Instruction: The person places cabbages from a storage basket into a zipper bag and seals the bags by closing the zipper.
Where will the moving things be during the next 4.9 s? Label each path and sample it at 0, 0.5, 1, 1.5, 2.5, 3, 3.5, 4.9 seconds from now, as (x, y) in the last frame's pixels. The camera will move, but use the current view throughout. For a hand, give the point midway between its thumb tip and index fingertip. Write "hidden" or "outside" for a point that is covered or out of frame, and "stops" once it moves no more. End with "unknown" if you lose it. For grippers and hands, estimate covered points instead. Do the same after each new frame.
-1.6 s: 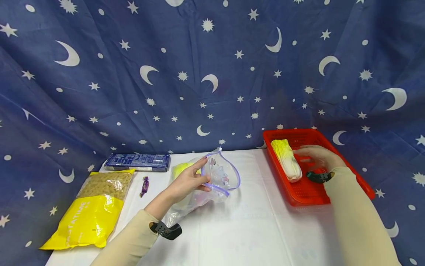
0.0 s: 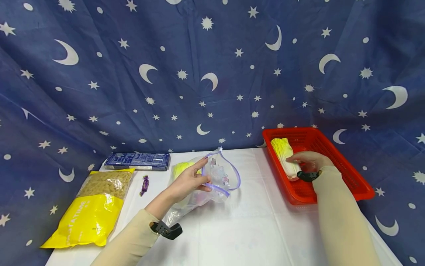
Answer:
yellow and white napa cabbage: (286, 158) (286, 158) (294, 150) (295, 134) (264, 137) (251, 150) (244, 160) (238, 178)
right hand: (291, 158) (290, 159) (297, 150) (298, 132) (269, 135) (256, 148) (249, 158) (239, 176)

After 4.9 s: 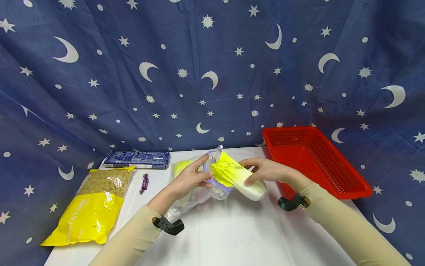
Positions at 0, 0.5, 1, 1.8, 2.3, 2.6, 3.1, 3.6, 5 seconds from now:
yellow and white napa cabbage: (238, 176) (239, 177) (238, 179) (235, 174) (234, 173) (233, 172) (230, 170) (226, 168) (226, 171)
left hand: (210, 165) (209, 164) (212, 165) (216, 168) (216, 169) (217, 169) stops
right hand: (239, 174) (238, 174) (236, 176) (232, 169) (232, 168) (232, 167) (232, 167) (230, 164) (228, 170)

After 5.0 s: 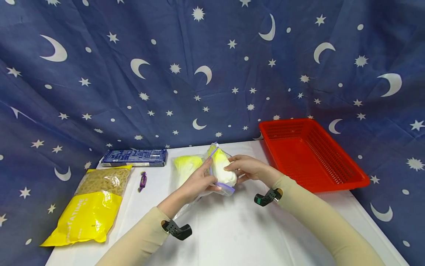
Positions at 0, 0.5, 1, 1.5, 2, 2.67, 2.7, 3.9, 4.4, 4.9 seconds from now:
clear zipper bag with purple seal: (201, 180) (202, 179) (202, 178) (202, 177) (201, 178) (199, 173) (199, 173) (198, 162) (198, 160) (200, 158)
yellow and white napa cabbage: (222, 167) (222, 167) (220, 167) (219, 166) (218, 166) (211, 160) (211, 160) (205, 150) stops
yellow and white napa cabbage: (187, 174) (187, 174) (187, 174) (187, 174) (184, 175) (184, 186) (183, 186) (182, 178) (184, 177) (189, 177)
left hand: (214, 168) (215, 167) (214, 164) (212, 163) (208, 162) (197, 151) (197, 151) (185, 136) (183, 132) (185, 127)
right hand: (225, 165) (227, 166) (223, 164) (237, 166) (233, 168) (229, 157) (229, 157) (221, 138) (219, 133) (218, 129)

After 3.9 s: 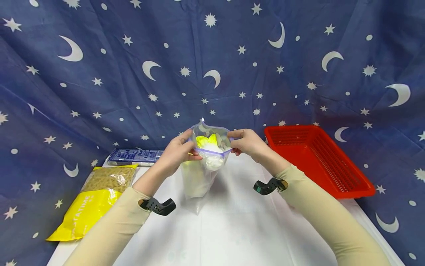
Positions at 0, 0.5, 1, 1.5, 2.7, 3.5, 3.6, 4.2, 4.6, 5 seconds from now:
clear zipper bag with purple seal: (204, 164) (205, 162) (207, 160) (209, 161) (212, 161) (211, 162) (211, 162) (212, 162) (214, 162) (217, 158)
yellow and white napa cabbage: (211, 152) (209, 151) (211, 150) (213, 151) (214, 167) (213, 167) (212, 167) (213, 168) (214, 168) (216, 163)
yellow and white napa cabbage: (194, 177) (196, 176) (201, 176) (203, 176) (206, 178) stops
left hand: (193, 138) (191, 133) (193, 129) (194, 129) (198, 132) (192, 128) (187, 126) (195, 117) (194, 123) (186, 128)
right hand: (228, 141) (226, 136) (225, 131) (226, 131) (228, 128) (222, 153) (222, 153) (222, 158) (229, 157) (240, 142)

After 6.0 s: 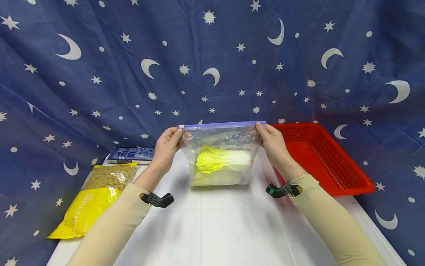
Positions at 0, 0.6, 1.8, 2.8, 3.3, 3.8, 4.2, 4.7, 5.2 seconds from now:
right hand: (252, 126) (251, 130) (210, 120) (183, 134) (183, 134) (184, 134) (186, 135) (191, 135) (191, 137)

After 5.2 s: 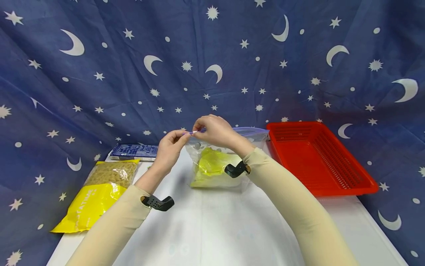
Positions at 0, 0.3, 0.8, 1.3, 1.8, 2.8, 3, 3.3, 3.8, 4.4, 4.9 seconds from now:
right hand: (193, 134) (194, 134) (194, 133) (196, 132) (198, 133) (201, 132) (201, 132) (203, 132) (208, 132) (216, 133) (223, 132)

